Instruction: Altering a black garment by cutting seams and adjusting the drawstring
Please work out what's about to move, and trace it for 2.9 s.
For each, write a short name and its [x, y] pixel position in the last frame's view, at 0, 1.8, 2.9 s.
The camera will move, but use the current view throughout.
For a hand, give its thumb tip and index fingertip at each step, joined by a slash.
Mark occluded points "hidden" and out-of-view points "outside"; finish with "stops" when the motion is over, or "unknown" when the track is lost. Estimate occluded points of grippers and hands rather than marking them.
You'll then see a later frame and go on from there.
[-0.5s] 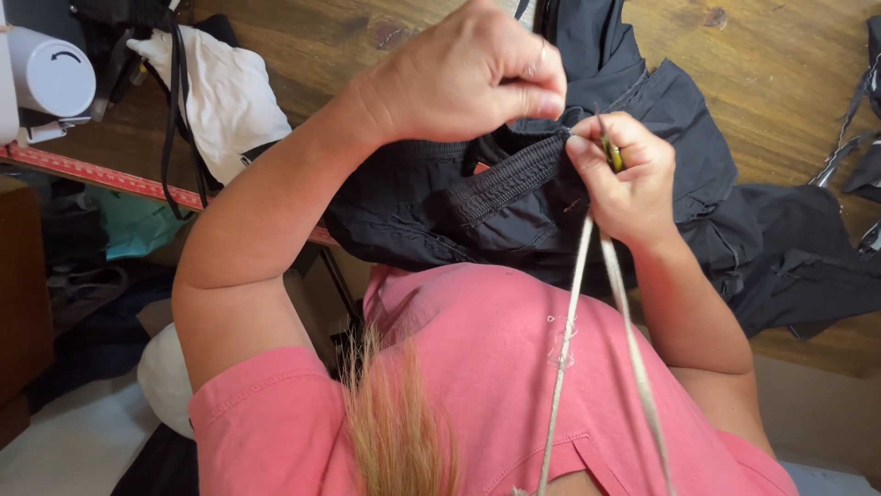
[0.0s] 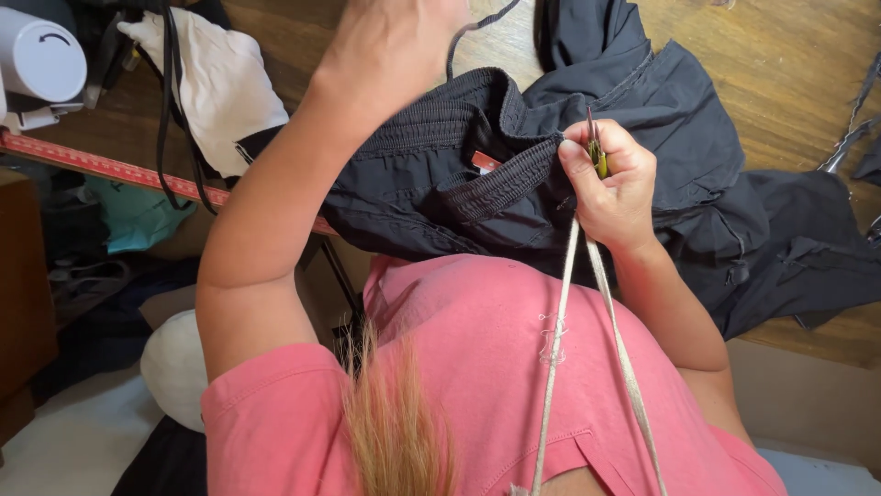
black garment with elastic waistband: [551, 163] [568, 174] [623, 152]
yellow thread snips: [596, 149] [602, 139] [574, 161]
left hand: [421, 24]/[431, 41] [556, 7]/[521, 21] [562, 166]/[569, 150]
right hand: [567, 141]/[567, 150] [551, 141]/[553, 141] [586, 168]/[586, 181]

